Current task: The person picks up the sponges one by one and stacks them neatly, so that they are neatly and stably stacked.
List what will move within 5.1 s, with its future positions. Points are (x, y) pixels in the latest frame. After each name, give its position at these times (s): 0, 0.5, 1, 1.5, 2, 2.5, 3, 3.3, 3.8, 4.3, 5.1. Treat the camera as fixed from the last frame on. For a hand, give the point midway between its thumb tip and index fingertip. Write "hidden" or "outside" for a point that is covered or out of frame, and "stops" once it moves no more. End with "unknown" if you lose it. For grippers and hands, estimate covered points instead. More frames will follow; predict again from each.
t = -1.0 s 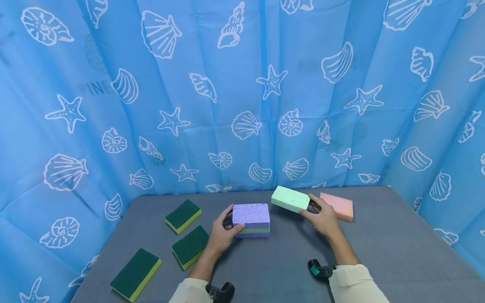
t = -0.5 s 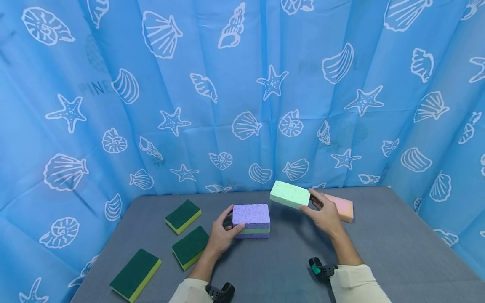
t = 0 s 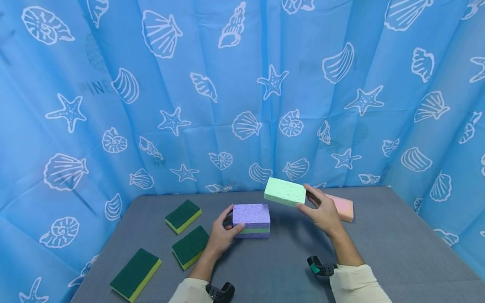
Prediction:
light green sponge: (285, 192) (276, 193) (264, 196) (258, 200) (254, 204) (253, 207) stops
right hand: (305, 194) (297, 194) (284, 196) (278, 199) (273, 202) (271, 205) stops

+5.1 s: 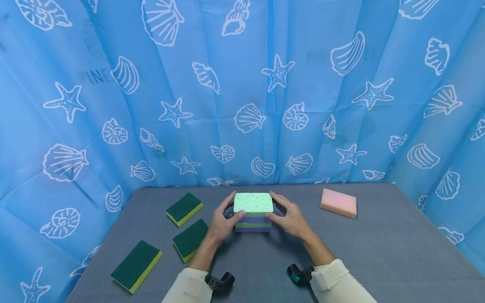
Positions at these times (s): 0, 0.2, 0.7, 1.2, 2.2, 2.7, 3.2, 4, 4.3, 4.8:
pink sponge: (339, 203) (339, 203) (339, 203) (339, 203) (339, 203) (339, 203) (337, 202) (334, 198) (333, 196) (326, 190)

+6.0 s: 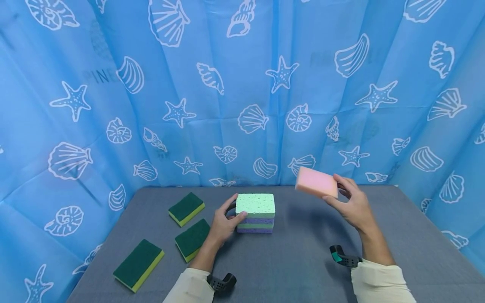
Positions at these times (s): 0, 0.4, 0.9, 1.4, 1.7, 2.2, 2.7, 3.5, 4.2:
pink sponge: (317, 183) (310, 183) (301, 182) (287, 184) (283, 185) (270, 190) (263, 194) (259, 199) (257, 199)
right hand: (333, 186) (326, 186) (318, 186) (304, 187) (300, 188) (286, 191) (279, 194) (273, 199) (274, 197)

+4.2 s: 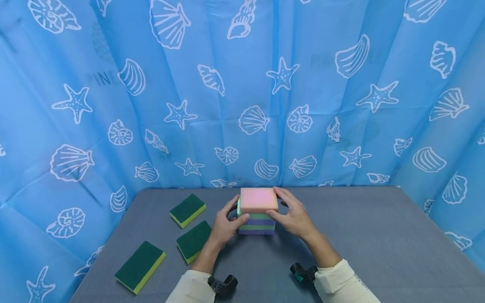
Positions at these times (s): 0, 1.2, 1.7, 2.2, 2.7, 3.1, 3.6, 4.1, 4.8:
left hand: (248, 204) (247, 203) (243, 204) (220, 206) (186, 216) (159, 228) (137, 245) (138, 258) (137, 275)

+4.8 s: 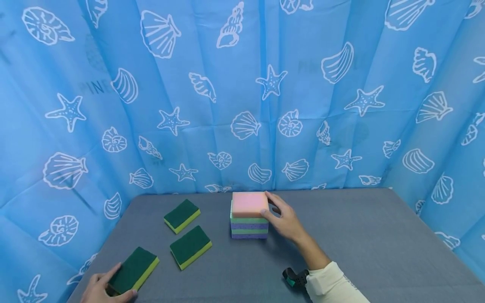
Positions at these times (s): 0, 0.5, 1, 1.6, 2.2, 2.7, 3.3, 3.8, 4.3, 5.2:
dark green and yellow scouring sponge: (134, 271) (138, 257) (139, 248) (155, 239) (179, 221) (199, 208) (223, 195) (235, 194) (245, 194) (250, 197)
left hand: (130, 281) (127, 269) (124, 254) (142, 242) (167, 224) (191, 209) (213, 199) (224, 195) (235, 194) (241, 195)

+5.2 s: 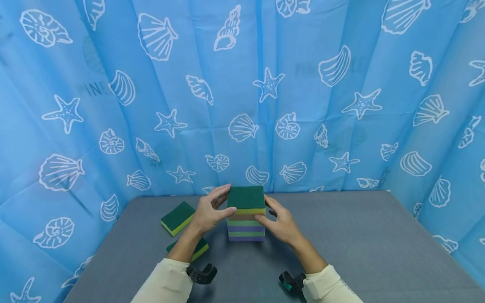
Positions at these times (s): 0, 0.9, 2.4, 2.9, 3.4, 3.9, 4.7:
left hand: (237, 197) (238, 198) (238, 196) (227, 197) (201, 200) (182, 216) (176, 236)

